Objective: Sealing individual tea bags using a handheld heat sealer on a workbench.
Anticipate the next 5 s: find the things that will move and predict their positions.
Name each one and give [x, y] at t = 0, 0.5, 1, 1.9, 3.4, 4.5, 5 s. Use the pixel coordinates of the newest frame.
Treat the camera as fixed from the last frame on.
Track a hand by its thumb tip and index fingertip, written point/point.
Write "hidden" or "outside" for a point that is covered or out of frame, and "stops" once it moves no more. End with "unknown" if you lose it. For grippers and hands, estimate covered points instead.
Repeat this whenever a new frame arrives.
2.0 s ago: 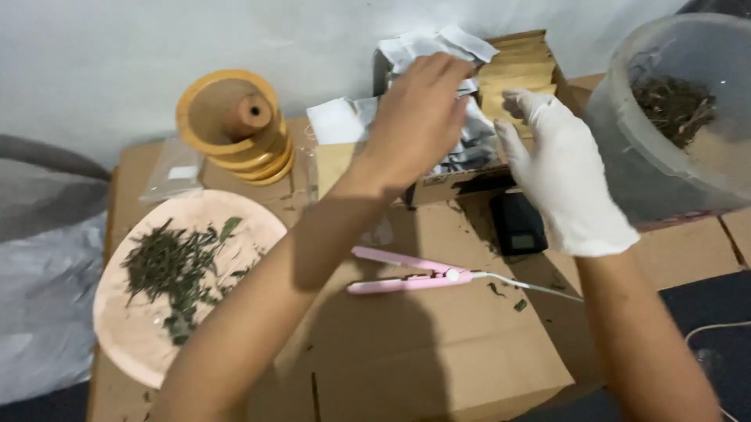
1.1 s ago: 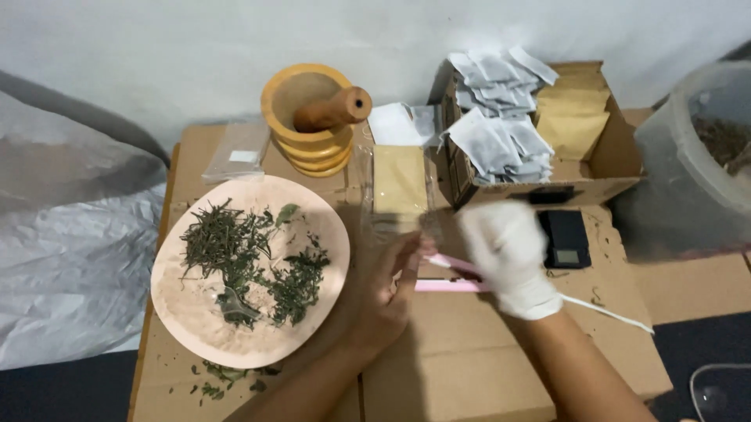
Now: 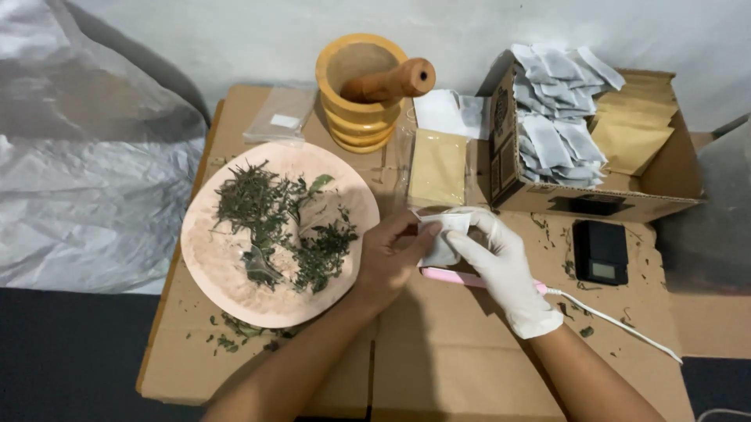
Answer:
pink handheld heat sealer: [475, 278] [475, 278] [493, 255] [491, 241] [494, 241] [482, 254] [483, 246]
white filled tea bag: [442, 238] [440, 226] [428, 222] [452, 234] [443, 239] [452, 252] [450, 248]
left hand: [439, 228]/[433, 234] [448, 230]/[445, 217] [426, 217]/[417, 223] [449, 248]/[437, 198] [455, 254]/[451, 218] [472, 258]/[461, 230] [466, 249]/[457, 229]
right hand: [450, 237]/[451, 232] [466, 242]/[468, 212] [481, 286]/[482, 257] [477, 263]/[478, 238] [475, 254]/[482, 237] [480, 248]/[488, 263] [464, 259]/[467, 233]

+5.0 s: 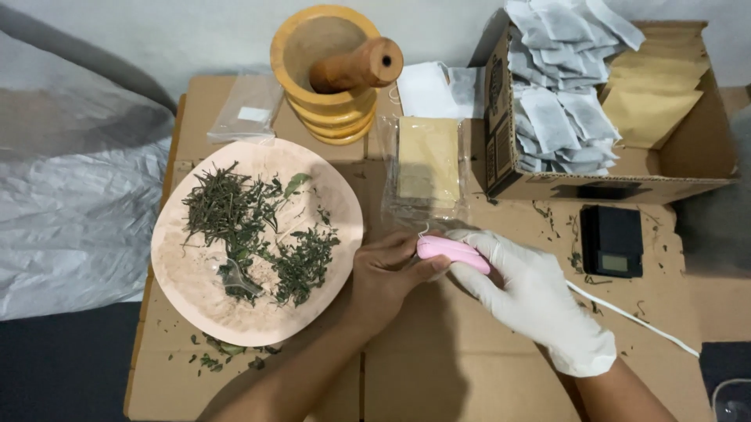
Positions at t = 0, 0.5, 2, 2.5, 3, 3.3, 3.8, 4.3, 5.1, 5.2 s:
left hand: [451, 258]/[441, 236] [448, 263]/[440, 242] [451, 262]/[451, 240] [450, 262]/[452, 244] [450, 262]/[452, 244] [450, 259]/[453, 245] [445, 262]/[448, 247] [451, 257]/[454, 249] [455, 262]/[456, 252] [449, 267]/[450, 255]
right hand: [451, 267]/[454, 237] [454, 275]/[454, 251] [451, 270]/[455, 249] [452, 268]/[456, 254] [452, 269]/[456, 257] [451, 268]/[457, 255] [452, 271]/[457, 257] [452, 270]/[455, 254] [452, 269]/[456, 256] [454, 270]/[458, 260]

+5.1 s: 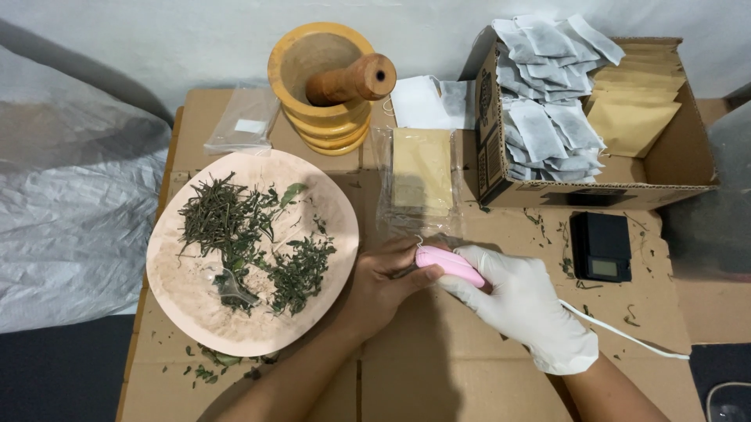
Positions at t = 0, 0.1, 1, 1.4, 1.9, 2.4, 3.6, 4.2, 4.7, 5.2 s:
pink handheld heat sealer: [467, 270] [468, 271] [467, 269] [467, 268] [465, 272] [479, 272] [485, 270] [509, 247] [496, 254] [478, 271]
white filled tea bag: [432, 268] [433, 271] [432, 277] [443, 286] [446, 293] [457, 291] [458, 288] [442, 262] [449, 261] [451, 270]
left hand: [450, 268]/[451, 258] [444, 273]/[445, 261] [446, 266]/[449, 253] [450, 272]/[444, 287] [453, 278]/[429, 298] [461, 283]/[469, 263] [459, 282]/[424, 311] [449, 258]/[434, 286] [446, 260]/[447, 267] [453, 278]/[433, 298]
right hand: [448, 275]/[451, 262] [450, 276]/[453, 266] [450, 274]/[456, 264] [470, 252]/[468, 266] [474, 236]/[490, 275] [499, 232]/[508, 273] [507, 227]/[509, 276] [537, 222]/[532, 261] [502, 224]/[509, 256] [484, 237]/[497, 274]

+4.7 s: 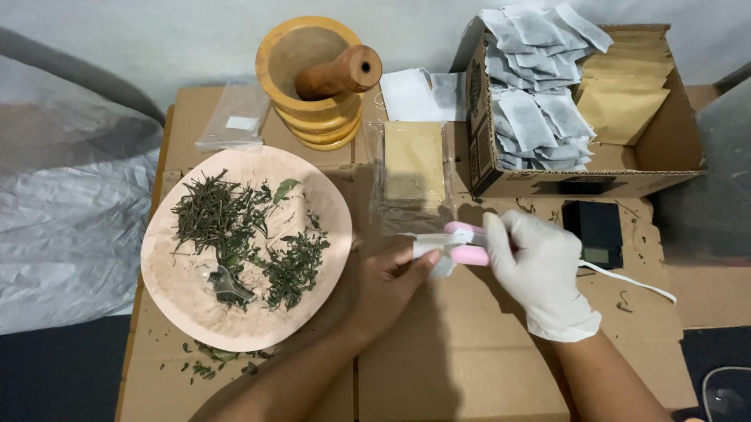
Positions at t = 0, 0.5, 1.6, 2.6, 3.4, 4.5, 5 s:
pink handheld heat sealer: [487, 245] [470, 262] [490, 262] [490, 262] [498, 248] [471, 259] [473, 260]
white filled tea bag: [440, 253] [443, 262] [451, 283] [442, 276] [427, 261] [434, 253] [437, 259]
left hand: [438, 252]/[438, 259] [445, 270]/[426, 290] [444, 284]/[424, 306] [459, 274]/[446, 286] [440, 250]/[414, 290] [437, 257]/[423, 276] [428, 263]/[422, 279]
right hand: [492, 215]/[500, 246] [474, 228]/[488, 265] [513, 227]/[508, 257] [506, 222]/[515, 265] [512, 212]/[515, 255] [434, 295]/[434, 228] [445, 287]/[439, 236]

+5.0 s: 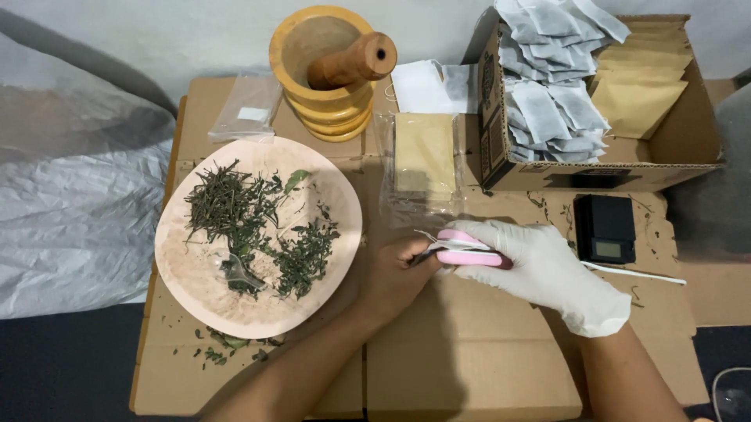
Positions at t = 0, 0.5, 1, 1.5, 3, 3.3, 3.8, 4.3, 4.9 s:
pink handheld heat sealer: [483, 251] [477, 252] [482, 250] [480, 252] [503, 240] [489, 243] stops
left hand: [438, 254]/[431, 270] [443, 257]/[434, 267] [444, 252]/[437, 256] [447, 249]/[442, 262] [437, 247]/[435, 240] [438, 245]/[438, 240] [444, 240]/[436, 265] [443, 247]/[441, 238] [439, 244]/[438, 239]
right hand: [455, 277]/[450, 226] [450, 268]/[448, 238] [451, 263]/[453, 238] [450, 267]/[454, 240] [475, 275]/[481, 202] [464, 274]/[460, 211] [458, 268]/[465, 240] [466, 265]/[466, 240] [470, 268]/[468, 240]

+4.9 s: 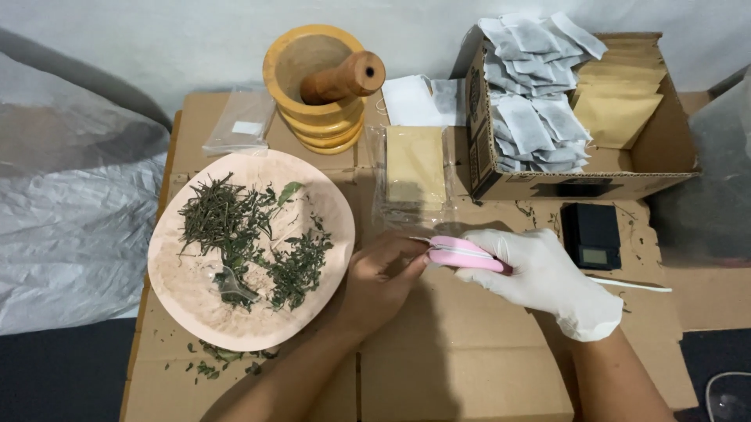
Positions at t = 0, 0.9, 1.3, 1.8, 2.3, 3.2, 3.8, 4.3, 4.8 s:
pink handheld heat sealer: [479, 257] [488, 251] [470, 260] [472, 270] [488, 259] [476, 262] [483, 267] [497, 258] [509, 239]
white filled tea bag: [434, 252] [421, 247] [420, 261] [428, 272] [427, 262] [438, 259] [431, 264] [432, 261] [416, 238]
left hand: [431, 253]/[429, 248] [432, 251]/[429, 243] [438, 262]/[432, 269] [437, 274]/[421, 288] [432, 258]/[424, 272] [437, 265]/[440, 261] [437, 267]/[400, 291] [426, 259]/[421, 270] [411, 245]/[413, 233]
right hand: [461, 276]/[459, 249] [465, 268]/[465, 240] [450, 282]/[448, 249] [461, 289]/[450, 259] [478, 277]/[476, 253] [462, 283]/[449, 245] [474, 286]/[464, 257] [486, 277]/[472, 245] [494, 258]/[482, 222]

